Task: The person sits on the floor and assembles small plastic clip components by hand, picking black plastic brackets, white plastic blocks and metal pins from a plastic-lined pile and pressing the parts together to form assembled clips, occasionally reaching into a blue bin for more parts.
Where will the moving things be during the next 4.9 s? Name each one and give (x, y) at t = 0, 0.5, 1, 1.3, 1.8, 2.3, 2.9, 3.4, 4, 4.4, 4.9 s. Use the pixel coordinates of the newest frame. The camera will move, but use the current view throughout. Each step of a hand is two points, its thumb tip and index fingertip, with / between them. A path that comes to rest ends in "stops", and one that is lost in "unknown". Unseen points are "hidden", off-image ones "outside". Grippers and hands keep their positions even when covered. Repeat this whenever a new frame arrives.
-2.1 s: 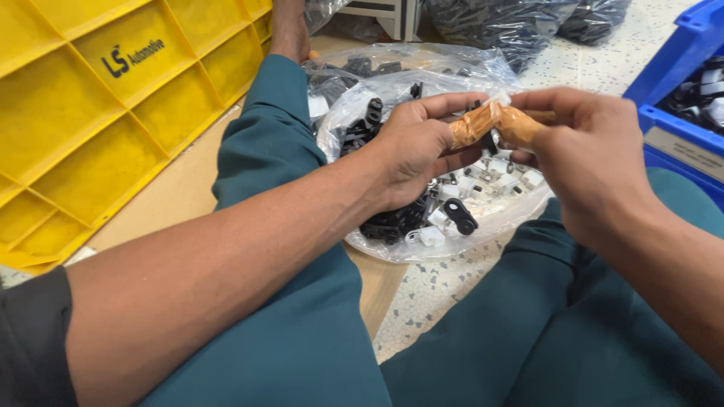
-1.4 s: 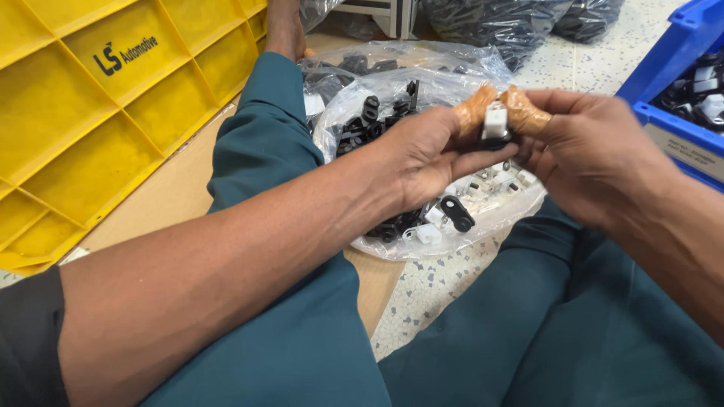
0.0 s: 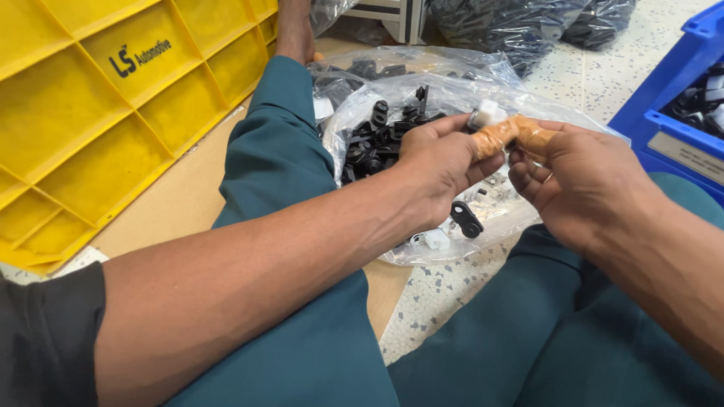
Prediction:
white and black clip assembly: (488, 118) (514, 116) (515, 127) (518, 124) hidden hidden hidden hidden hidden hidden hidden
black plastic bracket: hidden hidden hidden hidden hidden hidden (439, 123) (458, 130) (466, 120) (483, 122) (469, 143)
left hand: (499, 130)/(487, 115) (509, 130)/(512, 114) (515, 146)/(527, 124) (515, 139)/(529, 133) (447, 209)/(441, 182) (424, 183)/(430, 170) (426, 124)/(432, 112) (449, 135)/(452, 111) (454, 135)/(466, 118) (464, 143)/(464, 136) (464, 133)/(470, 134)
right hand: (528, 133)/(512, 126) (541, 116)/(530, 121) (541, 116)/(523, 116) (547, 101)/(529, 100) (553, 132)/(539, 121) (448, 196)/(457, 187) (495, 140)/(488, 120) (501, 149)/(482, 127) (494, 137)/(486, 122) (503, 146)/(491, 132) (485, 135)/(484, 116)

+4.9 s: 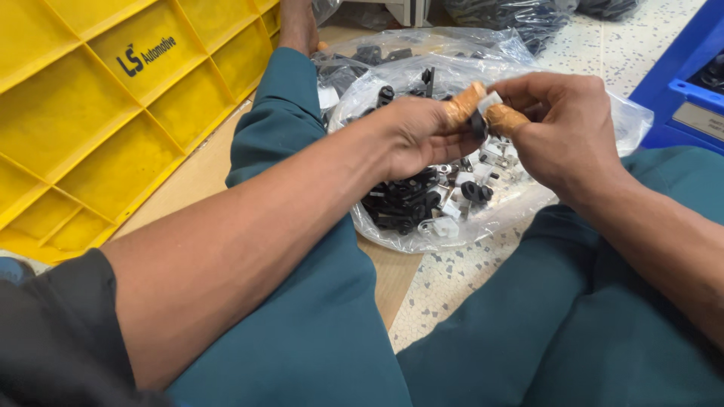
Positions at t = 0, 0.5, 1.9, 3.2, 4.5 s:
black plastic bracket: (477, 123) (485, 117) (504, 153) (506, 123) hidden
white plastic block with metal pin: (490, 103) (485, 98) (504, 137) (486, 99) hidden
left hand: (471, 113)/(478, 113) (471, 99)/(481, 98) (494, 112)/(503, 119) (488, 124)/(506, 118) (460, 180)/(450, 164)
right hand: (493, 113)/(491, 93) (513, 107)/(505, 98) (511, 102)/(481, 100) (528, 95)/(510, 100) (482, 211)/(468, 171)

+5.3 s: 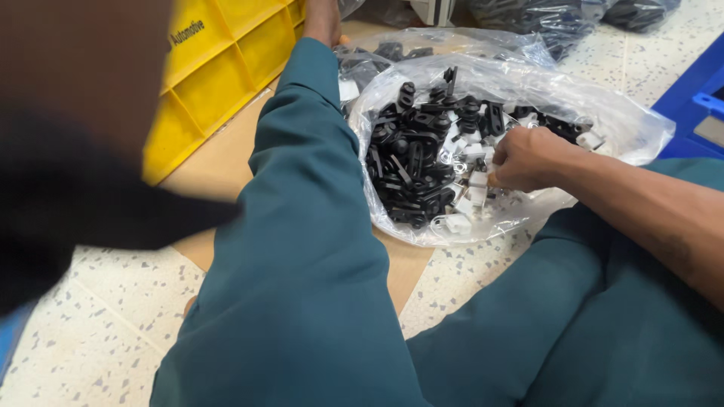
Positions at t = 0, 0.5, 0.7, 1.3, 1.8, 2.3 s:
black plastic bracket: hidden hidden hidden hidden (484, 115) (493, 89)
white plastic block with metal pin: hidden hidden (530, 118) (504, 127) (518, 128) (526, 104)
left hand: (390, 2)/outside outside (476, 103)/(478, 109) (468, 134)/(480, 128) (489, 127)/(502, 119) (486, 114)/(499, 107)
right hand: (495, 181)/(500, 169) (503, 158)/(503, 152) (539, 122)/(528, 110) (534, 138)/(516, 115) (536, 135)/(526, 118) (520, 122)/(523, 99)

